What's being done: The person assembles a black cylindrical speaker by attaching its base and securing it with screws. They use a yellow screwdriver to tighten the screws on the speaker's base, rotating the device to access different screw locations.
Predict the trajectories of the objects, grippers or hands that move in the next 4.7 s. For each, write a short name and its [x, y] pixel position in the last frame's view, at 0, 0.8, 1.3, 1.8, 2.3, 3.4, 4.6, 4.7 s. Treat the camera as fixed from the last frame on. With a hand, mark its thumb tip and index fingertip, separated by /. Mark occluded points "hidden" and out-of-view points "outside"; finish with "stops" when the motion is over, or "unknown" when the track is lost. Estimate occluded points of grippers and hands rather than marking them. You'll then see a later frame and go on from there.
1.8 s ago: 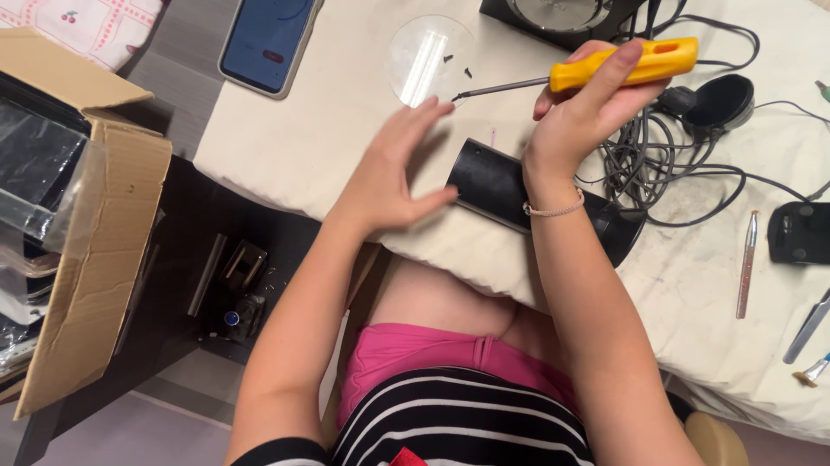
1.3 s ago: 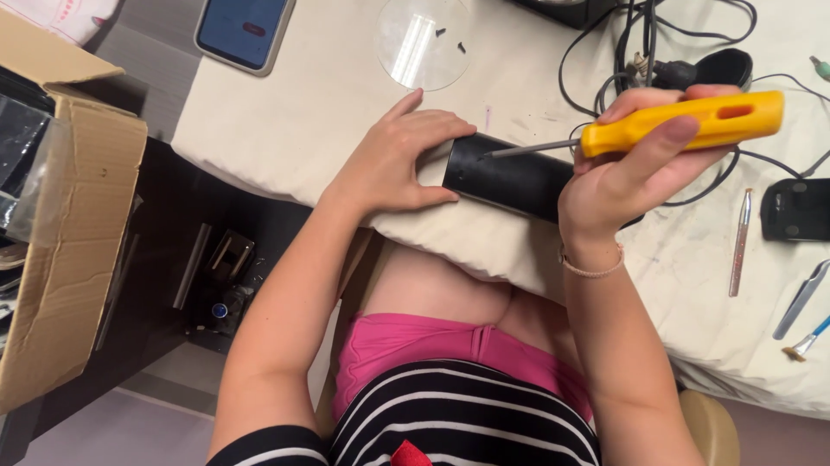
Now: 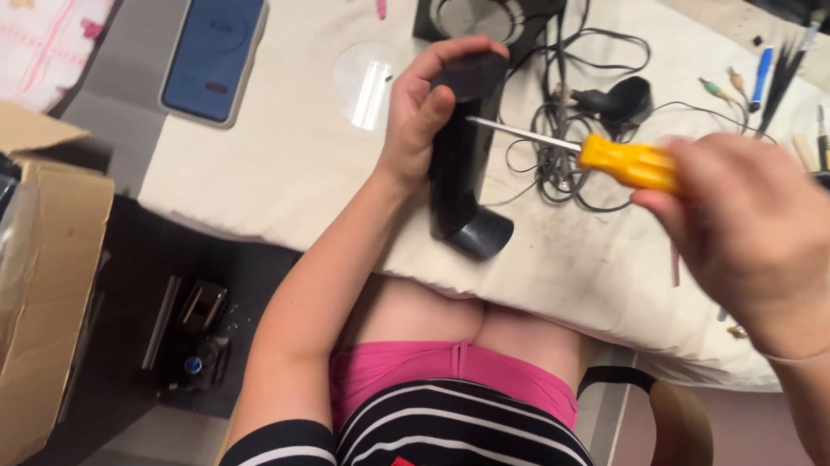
yellow-handled screwdriver: [603, 154] [604, 181] [619, 157] [616, 162] [626, 168] [624, 161] [645, 169] [639, 172]
black cylindrical speaker: [460, 155] [476, 136] [488, 136] [487, 133] [502, 130] [497, 134] [516, 138] [510, 139]
left hand: [448, 94]/[487, 45] [471, 62]/[500, 36] [482, 66]/[500, 39] [478, 58]/[492, 35] [495, 63]/[495, 34] [487, 59]/[492, 36] [514, 83]/[516, 50] [509, 74]/[513, 45]
right hand: [644, 195]/[677, 139] [609, 251]/[653, 175] [677, 127]/[663, 145] [672, 177]/[666, 168] [678, 220]/[694, 154] [652, 210]/[692, 140] [710, 152]/[675, 195] [721, 155]/[673, 179]

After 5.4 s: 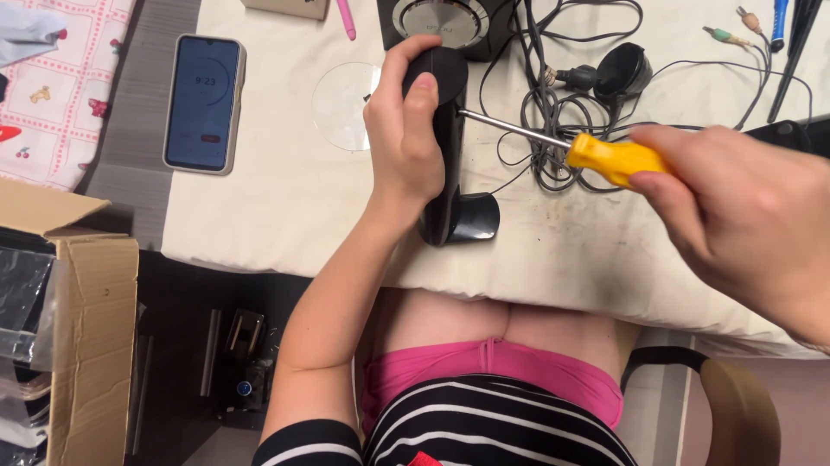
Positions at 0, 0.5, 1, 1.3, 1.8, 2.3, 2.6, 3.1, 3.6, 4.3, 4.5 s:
yellow-handled screwdriver: [593, 154] [604, 149] [598, 158] [576, 157] [586, 137] [632, 110] [553, 117] [564, 124] [575, 126] [575, 127] [573, 135]
black cylindrical speaker: [450, 149] [453, 148] [451, 145] [438, 144] [441, 142] [472, 198] [461, 209] stops
small black screw: hidden hidden hidden hidden hidden hidden [433, 160] [445, 168] [445, 169] [444, 176] hidden
left hand: [423, 82]/[442, 49] [434, 76]/[448, 47] [436, 74]/[443, 43] [417, 67]/[434, 37] [396, 65]/[440, 33] [413, 132]/[424, 119] [455, 175]/[432, 131] [448, 173]/[452, 162] [448, 175]/[452, 171] [454, 180]/[455, 176] [458, 182]/[458, 181]
right hand: [646, 169]/[636, 136] [683, 173]/[687, 106] [689, 217]/[702, 136] [639, 189]/[651, 163] [654, 165]/[667, 127] [687, 79]/[687, 68] [634, 71]/[619, 68] [646, 82]/[626, 75] [672, 85]/[646, 72] [662, 81]/[638, 80] [646, 82]/[638, 89]

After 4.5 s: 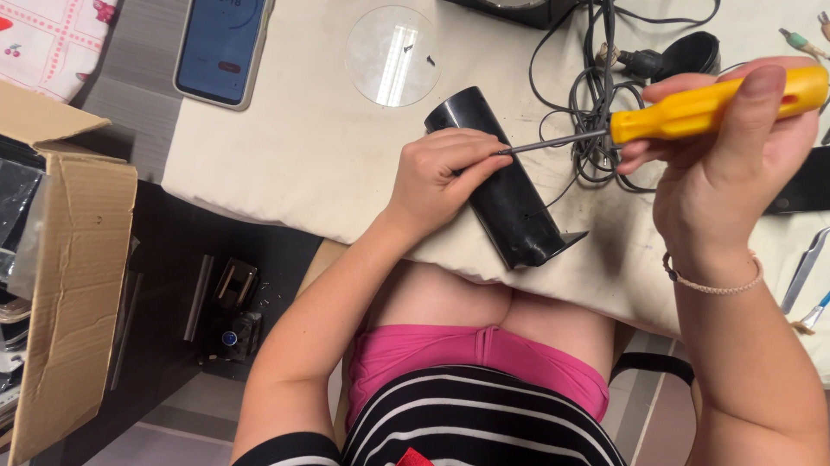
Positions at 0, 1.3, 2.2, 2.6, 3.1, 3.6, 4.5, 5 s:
yellow-handled screwdriver: [655, 122] [600, 197] [513, 195] [536, 251] [633, 190] [622, 153] [640, 155] [656, 148]
black cylindrical speaker: [502, 188] [549, 165] [533, 163] [547, 178] [514, 151] [479, 141] [481, 141] [476, 136]
left hand: [504, 157]/[504, 156] [470, 216]/[468, 130] [465, 222]/[470, 145] [464, 210]/[473, 149] [476, 101]/[513, 35] [476, 23]/[519, 32] [493, 39]/[523, 40] [491, 36]/[520, 30]
right hand: [773, 69]/[741, 79] [666, 205]/[692, 171] [498, 215]/[540, 154] [550, 279]/[604, 264] [636, 270]/[706, 191] [635, 202]/[641, 146] [662, 196]/[672, 158] [737, 223]/[748, 171]

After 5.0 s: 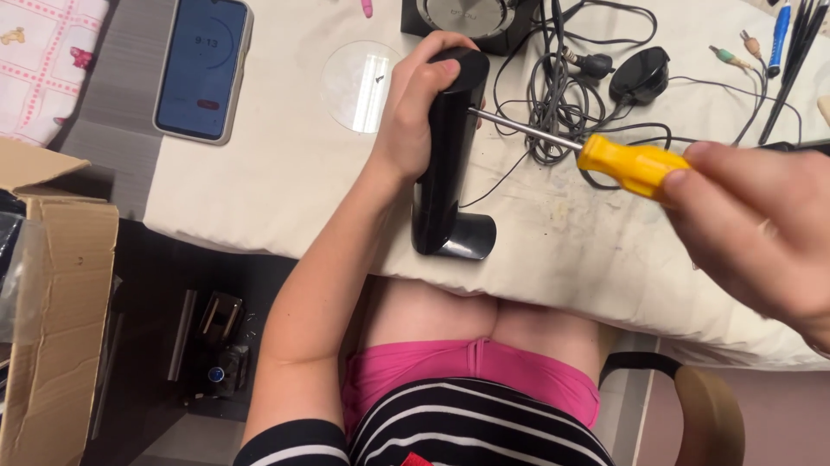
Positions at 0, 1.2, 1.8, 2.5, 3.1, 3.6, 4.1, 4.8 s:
yellow-handled screwdriver: [604, 157] [603, 152] [621, 148] [604, 173] [592, 181] [622, 179] [620, 186] [619, 131]
black cylindrical speaker: [446, 155] [447, 158] [449, 161] [452, 161] [449, 161] [464, 163] [467, 164] [470, 159]
left hand: [451, 67]/[477, 60] [444, 59]/[469, 58] [452, 59]/[475, 59] [457, 62]/[478, 62] [448, 73]/[474, 66] [471, 87]/[492, 79] [476, 90]/[494, 77] [445, 68]/[482, 62]
right hand: [681, 218]/[681, 172] [682, 185]/[694, 143] [679, 199]/[740, 155] [674, 180]/[644, 179] [589, 198]/[592, 178] [634, 233]/[680, 140] [692, 192]/[669, 150] [664, 158]/[733, 102]

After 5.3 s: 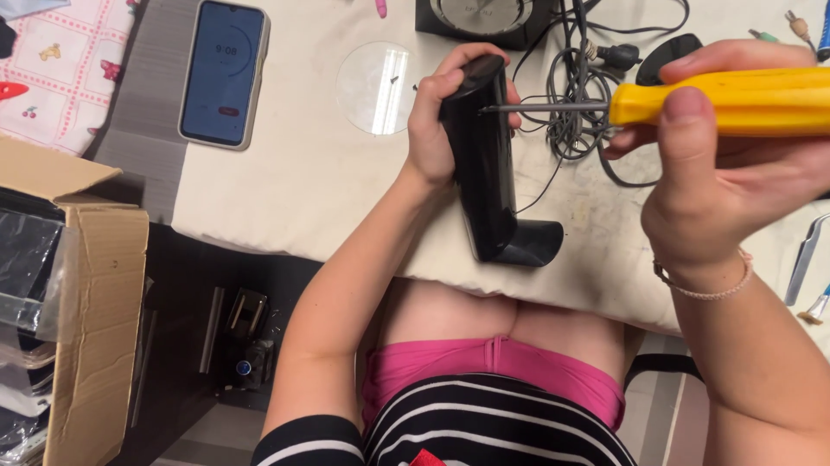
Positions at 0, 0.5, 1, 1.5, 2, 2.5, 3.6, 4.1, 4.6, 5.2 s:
yellow-handled screwdriver: [648, 105] [659, 103] [614, 108] [599, 116] [581, 111] [654, 186] [642, 243] [630, 254] [646, 266] [637, 242]
black cylindrical speaker: [485, 162] [499, 173] [495, 209] [490, 213] [485, 204] [480, 201] [491, 183] [502, 173] [506, 160] [529, 138]
small black screw: [482, 111] [502, 103] [473, 121] [467, 130] [463, 128] [496, 157] [495, 172] [485, 179] hidden hidden
left hand: [459, 73]/[502, 63] [457, 83]/[502, 58] [486, 141]/[468, 92] [465, 133]/[472, 123] [430, 134]/[406, 100] [483, 155]/[424, 131] [511, 168]/[480, 84] [535, 177]/[489, 95] [536, 160]/[482, 86] [550, 139]/[504, 63]
right hand: [689, 78]/[679, 84] [700, 78]/[693, 79] [645, 79]/[723, 58] [625, 88]/[706, 68] [601, 73]/[686, 71] [715, 182]/[737, 195] [669, 266]/[698, 238] [651, 280]/[679, 255] [658, 305]/[720, 276] [617, 289]/[665, 230]

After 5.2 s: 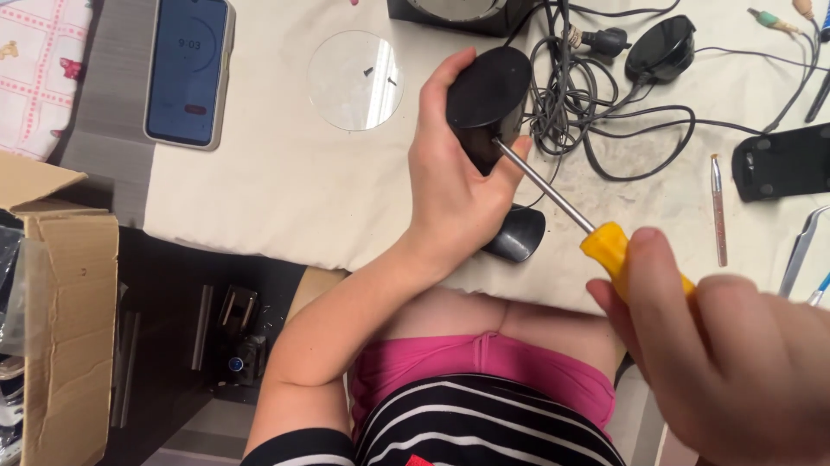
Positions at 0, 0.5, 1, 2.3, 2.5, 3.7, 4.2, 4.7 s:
yellow-handled screwdriver: [612, 250] [663, 213] [658, 182] [669, 210] [661, 209] [657, 207] [656, 197] [639, 209]
black cylindrical speaker: [495, 140] [499, 144] [491, 141] [516, 150] [508, 147] [506, 150] [500, 143] [499, 143]
left hand: [521, 139]/[468, 57] [523, 146]/[476, 58] [516, 142]/[494, 77] [530, 154]/[521, 88] [524, 147]/[515, 79] [520, 151]/[514, 82] [514, 143]/[513, 74] [513, 147]/[509, 78]
right hand: [591, 300]/[642, 237] [665, 255]/[702, 196] [702, 210]/[706, 167] [734, 209]/[693, 201] [713, 271]/[754, 222] [682, 236]/[686, 197] [718, 241]/[725, 220] [673, 217]/[652, 227]

